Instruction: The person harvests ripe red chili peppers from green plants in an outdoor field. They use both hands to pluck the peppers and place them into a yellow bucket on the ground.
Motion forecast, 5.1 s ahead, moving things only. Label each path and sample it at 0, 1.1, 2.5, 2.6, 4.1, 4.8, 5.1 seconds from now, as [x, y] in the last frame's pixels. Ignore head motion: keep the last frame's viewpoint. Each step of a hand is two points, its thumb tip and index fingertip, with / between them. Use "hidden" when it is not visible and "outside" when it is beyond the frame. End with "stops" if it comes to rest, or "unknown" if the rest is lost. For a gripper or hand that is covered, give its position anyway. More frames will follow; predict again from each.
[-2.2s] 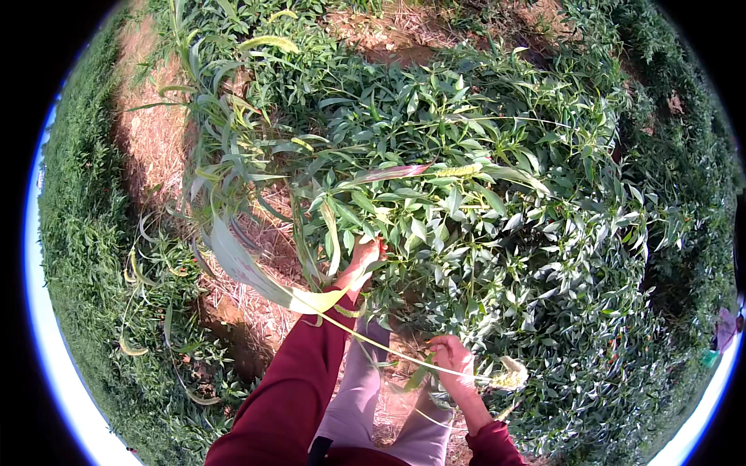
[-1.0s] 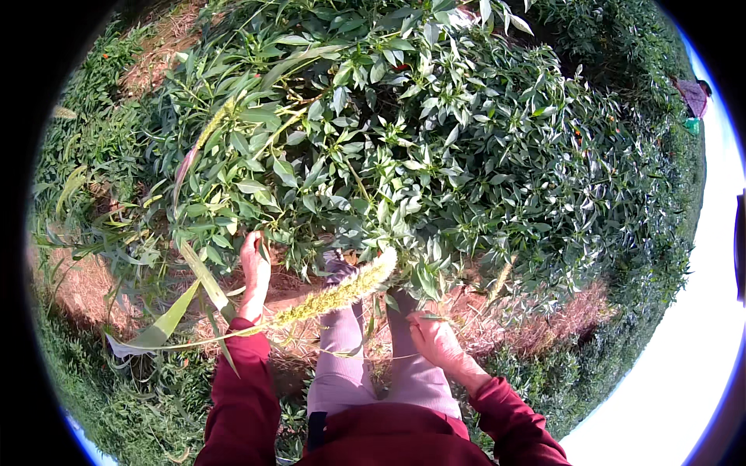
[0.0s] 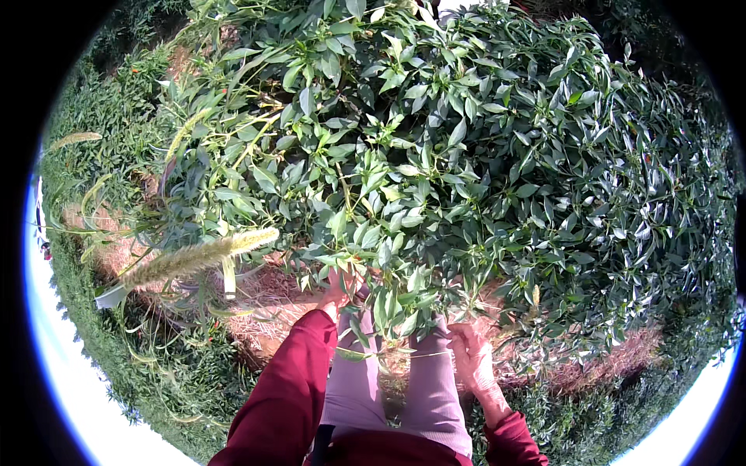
handful of red chili peppers: hidden hidden hidden hidden [457, 131] [443, 164] [441, 157]
left hand: [355, 265]/[354, 258] [337, 12]/[346, 7] [474, 162]/[480, 166] [469, 155]/[472, 160] [453, 108]/[467, 116] [448, 150]/[452, 154] [441, 145]/[447, 143]
right hand: [458, 336]/[454, 329] [485, 278]/[487, 267] [479, 313]/[481, 302] [481, 309]/[483, 298] [495, 319]/[495, 312] [491, 292]/[491, 289] [504, 318]/[512, 300]

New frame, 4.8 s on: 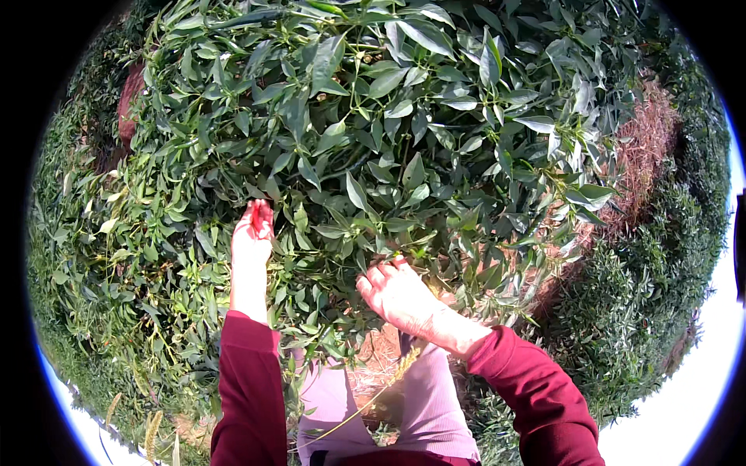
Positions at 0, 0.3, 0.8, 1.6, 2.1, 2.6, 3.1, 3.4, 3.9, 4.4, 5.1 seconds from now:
handful of red chili peppers: [256, 217] [241, 222] [234, 215] hidden hidden [421, 167] [430, 171] [437, 175] [439, 169] [440, 165] [453, 178]
left hand: [247, 204]/[253, 202] [229, 218]/[232, 210] [221, 214]/[226, 215] [533, 201]/[528, 194] [448, 159]/[439, 149] [422, 175]/[413, 164] [431, 177]/[419, 172] [434, 181]/[438, 170] [439, 180]/[438, 173] [431, 185]/[430, 170] [451, 180]/[457, 190]
right hand: [372, 290]/[371, 285] [372, 330]/[362, 307] [574, 253]/[585, 234] [439, 250]/[454, 208] [430, 258]/[436, 217] [465, 247]/[461, 221] [452, 191]/[448, 174] [444, 163]/[432, 163] [432, 157]/[428, 167] [430, 168]/[427, 170] [481, 170]/[474, 185]

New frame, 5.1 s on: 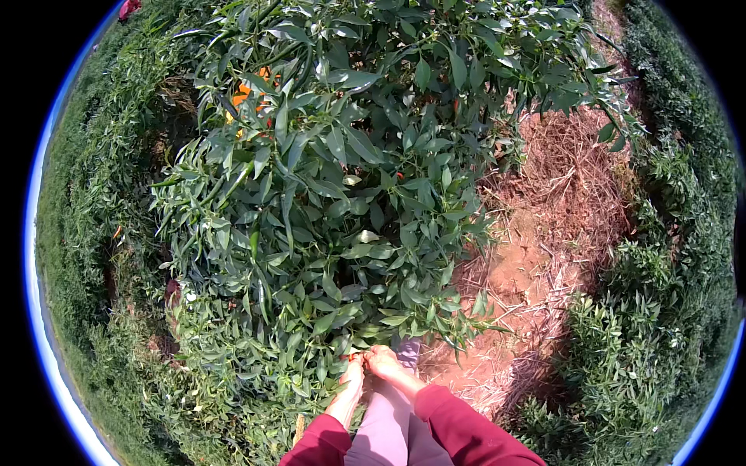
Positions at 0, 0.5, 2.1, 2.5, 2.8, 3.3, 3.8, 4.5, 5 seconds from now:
handful of red chili peppers: [352, 356] hidden outside outside outside outside [480, 3] [487, 16] outside
left hand: [352, 358]/[356, 364] [349, 354]/[356, 358] outside outside outside outside outside/[485, 3] [493, 15]/[488, 21] outside
right hand: [358, 353]/[361, 360] [360, 350]/[364, 357] [660, 191]/[654, 190] [673, 173]/[670, 175] [667, 114]/[664, 114] [623, 57]/[619, 59] [593, 19]/[589, 21] [591, 13]/[587, 15] outside

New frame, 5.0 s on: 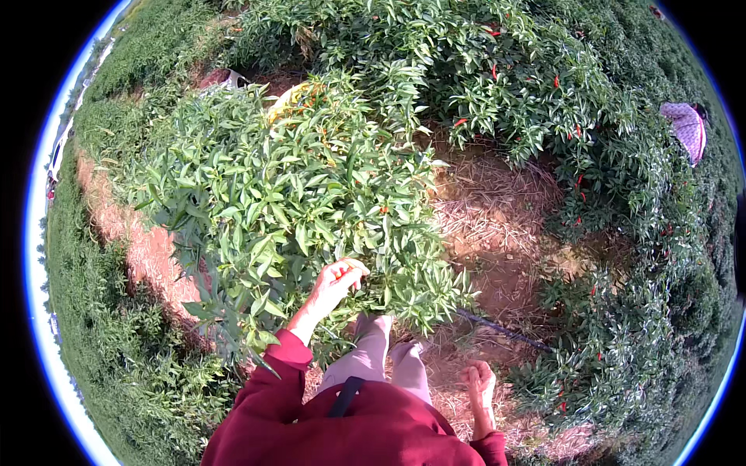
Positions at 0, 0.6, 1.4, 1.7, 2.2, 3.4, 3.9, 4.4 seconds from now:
handful of red chili peppers: [353, 281] [354, 244] [315, 202] [333, 191] [371, 247] [346, 245] [394, 179] [519, 179]
left hand: [359, 271]/[365, 275] [364, 235]/[369, 240] [324, 191]/[330, 191] [334, 193]/[336, 189] [371, 239]/[371, 245] [345, 243]/[348, 233] [392, 181]/[395, 148] [526, 165]/[519, 166]
right hand: [473, 368]/[467, 363] [402, 228]/[399, 223] [396, 213]/[395, 213] [394, 221]/[394, 217] [426, 221]/[417, 218] [521, 245]/[515, 243] [564, 234]/[558, 232] [580, 154]/[576, 153]

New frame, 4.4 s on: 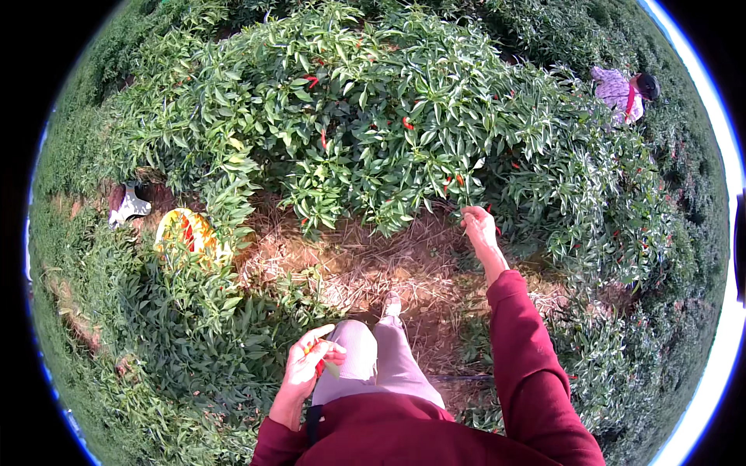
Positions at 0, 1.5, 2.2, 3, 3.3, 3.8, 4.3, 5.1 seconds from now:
handful of red chili peppers: [317, 361] [324, 151] [329, 160] [326, 201] [298, 234] [278, 207] [275, 189] [220, 204]
long red chili pepper: [323, 140] [339, 145] [330, 152] hidden hidden hidden hidden hidden
small bunch of red chili peppers: hidden hidden hidden [418, 147] [417, 141] [342, 151] hidden hidden
leafy pepper sprig: hidden hidden hidden hidden hidden [325, 146] [278, 161] [205, 203]
left hand: [324, 341]/[329, 327] [332, 151]/[331, 155] [331, 160]/[331, 164] [337, 197]/[340, 198] [306, 229]/[307, 228] [281, 201]/[287, 199] [286, 179]/[289, 178] [218, 214]/[221, 205]
right hand: [468, 215]/[463, 212] [466, 182]/[468, 183] [438, 171]/[437, 177] [422, 139]/[420, 145] [418, 130]/[416, 133] [341, 150]/[342, 152] [296, 174]/[301, 173] [208, 154]/[208, 161]

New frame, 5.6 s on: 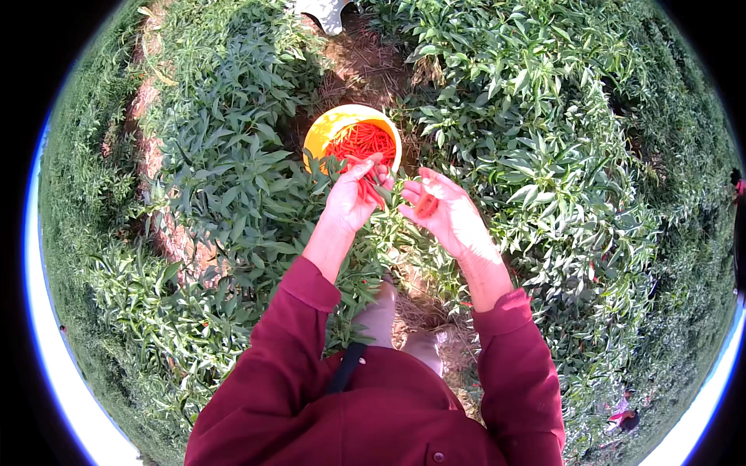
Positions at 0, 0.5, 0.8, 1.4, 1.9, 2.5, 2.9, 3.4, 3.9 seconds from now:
red chili pepper: [590, 267] [590, 267] [590, 267] [590, 267] [583, 267] [576, 268] [570, 279] [564, 277] hidden
left hand: [369, 160]/[381, 158] [345, 173]/[354, 170] [443, 238]/[448, 232] [569, 288]/[571, 287] [589, 271]/[587, 264] [571, 271]/[570, 268] [570, 278]/[566, 280] [575, 276]/[571, 277] [577, 270]/[576, 274]
right hand: [433, 182]/[424, 172] [490, 261]/[484, 253] [534, 329]/[532, 321] [585, 286]/[583, 282] [576, 274]/[569, 278] [574, 285]/[575, 282] [572, 292]/[570, 288] [585, 290]/[582, 288] [582, 282]/[585, 276]

